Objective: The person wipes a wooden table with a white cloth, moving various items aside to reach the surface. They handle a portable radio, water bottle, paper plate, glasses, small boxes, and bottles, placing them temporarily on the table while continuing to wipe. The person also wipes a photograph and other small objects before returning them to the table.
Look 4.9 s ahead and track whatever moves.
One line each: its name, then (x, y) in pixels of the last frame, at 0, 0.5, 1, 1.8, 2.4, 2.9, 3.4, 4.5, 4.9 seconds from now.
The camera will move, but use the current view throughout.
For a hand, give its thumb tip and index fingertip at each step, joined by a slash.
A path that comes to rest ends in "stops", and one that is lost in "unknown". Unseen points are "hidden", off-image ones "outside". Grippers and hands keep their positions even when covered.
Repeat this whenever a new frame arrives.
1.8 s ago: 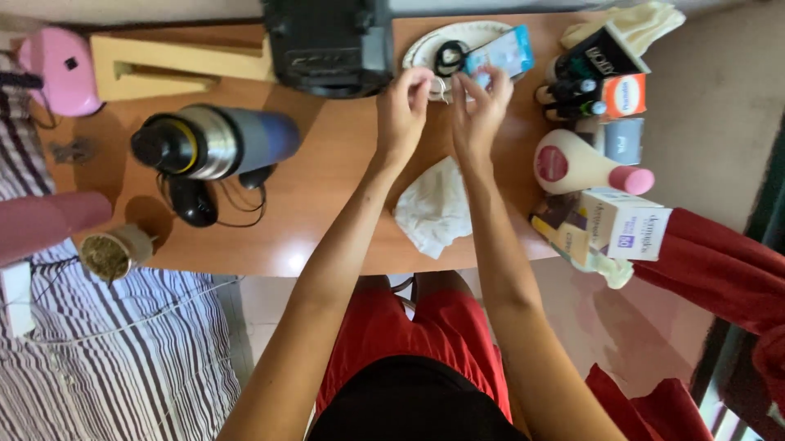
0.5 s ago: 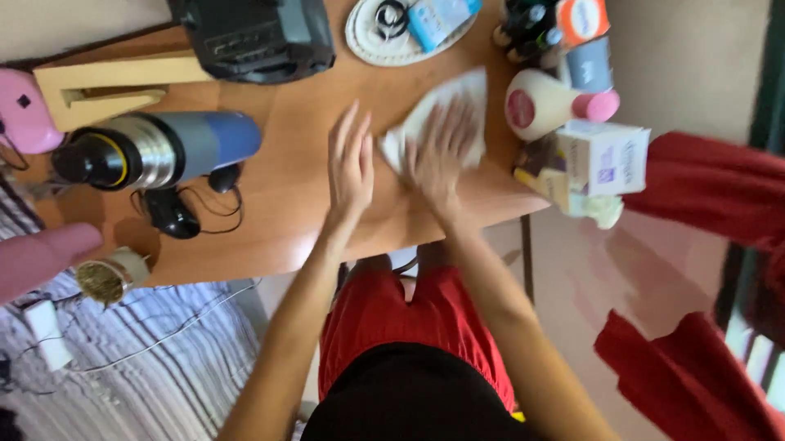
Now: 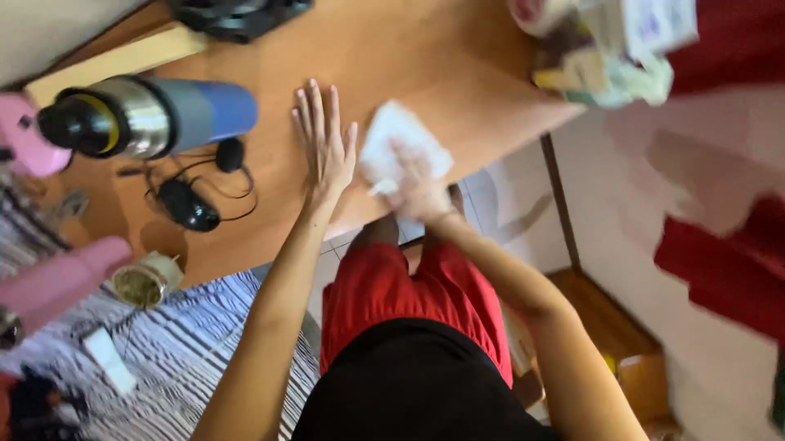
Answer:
white cloth: (400, 145) (689, 91) (708, 120) (555, 254) (432, 215) (417, 74) (499, 164) (566, 150) (465, 190)
clear spray bottle with green liquid: (626, 81) (628, 75) (636, 165) (491, 249) (363, 193) (268, 123) (272, 118) stops
white and yellow tube: (570, 76) (570, 76) (570, 76) (570, 76) (570, 76) (570, 76) (570, 76) (464, 159) (420, 194)
left hand: (352, 123)/(328, 88) (466, 169)/(459, 134) (652, 198)/(635, 133) (494, 264)/(470, 225) (398, 200)/(363, 184) (315, 136)/(231, 106) (543, 120)/(523, 49) (531, 173)/(542, 165) (401, 172)/(380, 139)
right hand: (384, 191)/(386, 174) (634, 118)/(653, 107) (702, 139)/(669, 154) (509, 243)/(463, 228) (459, 196)/(445, 199) (363, 76)/(416, 25) (443, 192)/(446, 173) (540, 182)/(574, 149) (467, 175)/(452, 174)

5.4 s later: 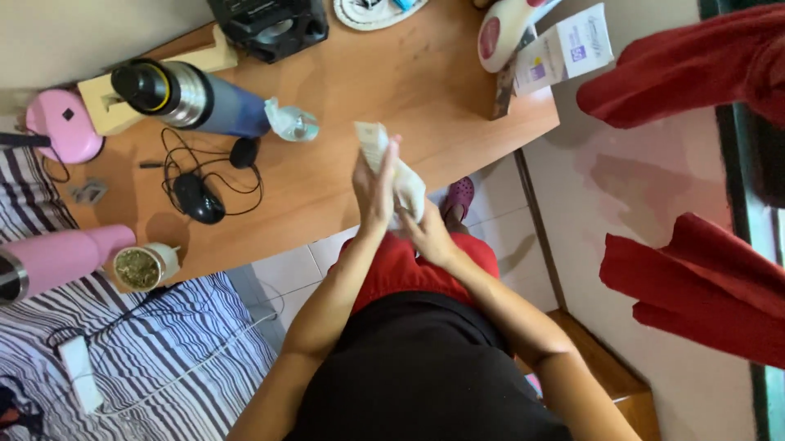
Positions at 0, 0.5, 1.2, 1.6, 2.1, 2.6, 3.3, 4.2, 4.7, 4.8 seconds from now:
white cloth: (408, 194) (605, 20) (697, 77) (577, 128) (431, 250) (423, 187) (503, 182) (532, 94) (526, 95) (526, 91)
white and yellow tube: (374, 147) (346, 115) (347, 125) stops
white and purple Dermaglos box: (564, 51) (570, 82) (580, 131) (480, 142) (388, 174) (320, 206) (299, 177) (305, 176) stops
lotion bottle with pink cap: (507, 28) (507, 28) (507, 28) (507, 28) (507, 28) (507, 28) (507, 28) (507, 28) (507, 28) (517, 4)
left hand: (394, 143)/(387, 134) (373, 109)/(346, 102) (594, 153)/(562, 93) (476, 183)/(439, 126) (429, 255)/(328, 191) (380, 236)/(296, 223) (320, 183)/(275, 170) (324, 185)/(279, 161) (544, 28)/outside (524, 27)/outside
right hand: (401, 201)/(393, 195) (554, 67)/(582, 3) (720, 160)/(674, 63) (563, 129)/(524, 112) (427, 155)/(381, 180) (435, 174)/(418, 176) (509, 185)/(502, 180) (531, 119)/(527, 96) (507, 110)/(547, 65) (507, 133)/(527, 94)

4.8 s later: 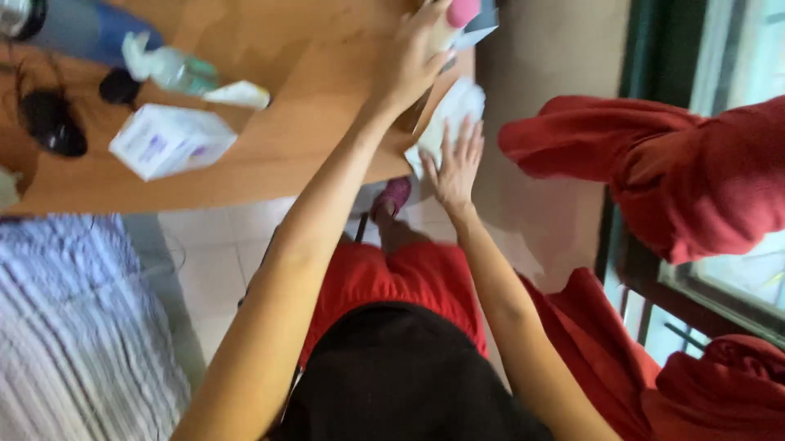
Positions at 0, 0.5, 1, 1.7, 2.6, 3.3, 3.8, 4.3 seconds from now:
white cloth: (449, 120) (494, 152) (400, 121) (313, 184) (324, 131) (401, 104) (451, 182) (463, 167)
lotion bottle with pink cap: (446, 29) (379, 138) (365, 226) (259, 139) (239, 152) (246, 153) stops
photograph of a woman by a tree: (415, 113) (415, 113) (415, 113) (415, 113) (415, 113) (415, 113) (377, 191) (386, 169)
left hand: (447, 57)/(449, 2) (403, 126)/(378, 116) (389, 211)/(392, 177) (271, 179)/(268, 138) (243, 150)/(205, 141) (390, 147)/(383, 114) (357, 197)/(363, 183) (352, 185)/(364, 169)
right hand: (423, 156)/(449, 123) (523, 180)/(506, 170) (454, 119)/(429, 105) (287, 281)/(274, 205) (309, 187)/(301, 148) (390, 147)/(384, 113) (479, 184)/(467, 177) (489, 182)/(478, 174)

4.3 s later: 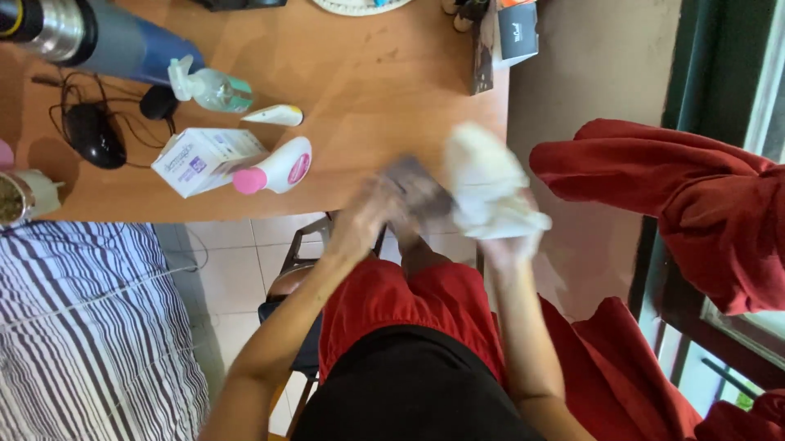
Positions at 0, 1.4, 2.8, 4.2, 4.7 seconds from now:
white cloth: (491, 184) (432, 164) (477, 168) (516, 8) (490, 160)
photograph of a woman by a tree: (415, 190) (304, 129) stops
photograph of a group of people: (482, 61) (393, 228) (399, 187) (356, 131) (345, 134)
white box with black top: (515, 34) (515, 34) (515, 34) (471, 63) (509, 114)
left hand: (379, 203)/(391, 187) (392, 199)/(404, 180) (403, 148)/(383, 133) (360, 118)/(351, 84) (493, 154)/(477, 106)
right hand: (518, 201)/(505, 191) (426, 236)/(408, 188) (492, 202)/(480, 190) (484, 33)/outside (545, 118)/(516, 122)

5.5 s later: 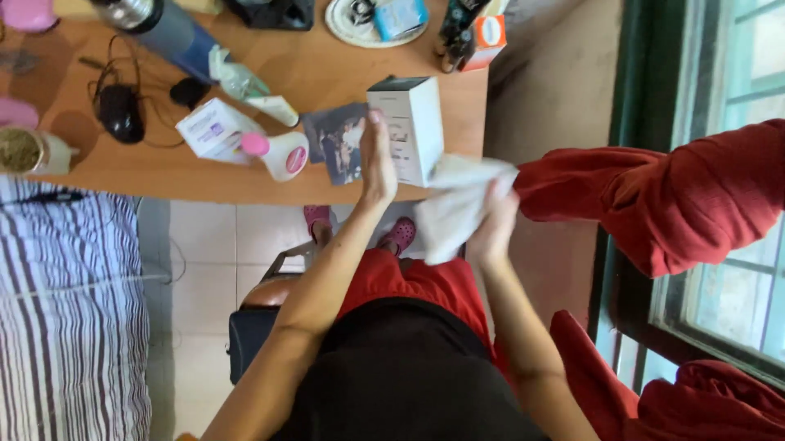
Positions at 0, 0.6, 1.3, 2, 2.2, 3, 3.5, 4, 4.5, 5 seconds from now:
white cloth: (460, 206) (422, 153) (412, 177) (401, 143) (401, 143) (436, 157) (465, 120) (461, 93) (442, 106) (445, 179)
white box with black top: (407, 129) (392, 135) (383, 130) (346, 50) stops
small dark bottle: (454, 54) (454, 54) (454, 54) (454, 54) (454, 54) (454, 54) (454, 54) (454, 138) (420, 115) (400, 61)
left hand: (373, 113)/(378, 93) (396, 110)/(370, 89) (403, 142)/(391, 97) (371, 71)/(318, 27) (387, 117)/(351, 81) (432, 160)/(429, 145) (462, 66)/(443, 46) (458, 143)/(458, 129) (434, 126)/(427, 114) (411, 73)/(395, 57)
right hand: (484, 177)/(470, 187) (429, 122)/(401, 116) (416, 145)/(406, 160) (465, 134)/(467, 108) (496, 194)/(501, 197) (487, 171)/(507, 160) (435, 156)/(445, 127) (474, 115)/(482, 102) (466, 99)/(450, 96) (460, 166)/(450, 179)

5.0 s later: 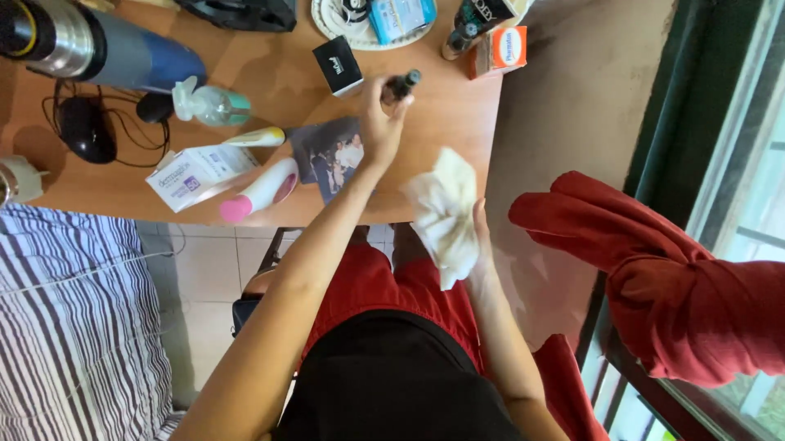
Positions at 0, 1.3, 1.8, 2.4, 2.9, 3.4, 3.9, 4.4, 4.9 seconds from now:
white cloth: (446, 214) (470, 142) (464, 147) (442, 173) (450, 111) (417, 244) (496, 217) (526, 285) (505, 272)
small dark bottle: (400, 86) (397, 61) stops
small dark bottle: (459, 40) (476, 179) (427, 161) (383, 98) stops
left hand: (413, 97)/(395, 77) (478, 205)/(473, 179) (434, 172)/(432, 165) (400, 99)/(381, 72) (381, 147)/(361, 119) (430, 171)/(438, 166) (465, 219)/(464, 214) (547, 320)/(526, 286) (519, 300)/(503, 231)
right hand: (463, 202)/(452, 215) (490, 166)/(486, 159) (474, 168)/(467, 160) (416, 186)/(420, 152) (398, 127)/(405, 95) (437, 234)/(433, 222) (549, 227)/(548, 196) (584, 288)/(599, 289) (532, 236)/(527, 214)

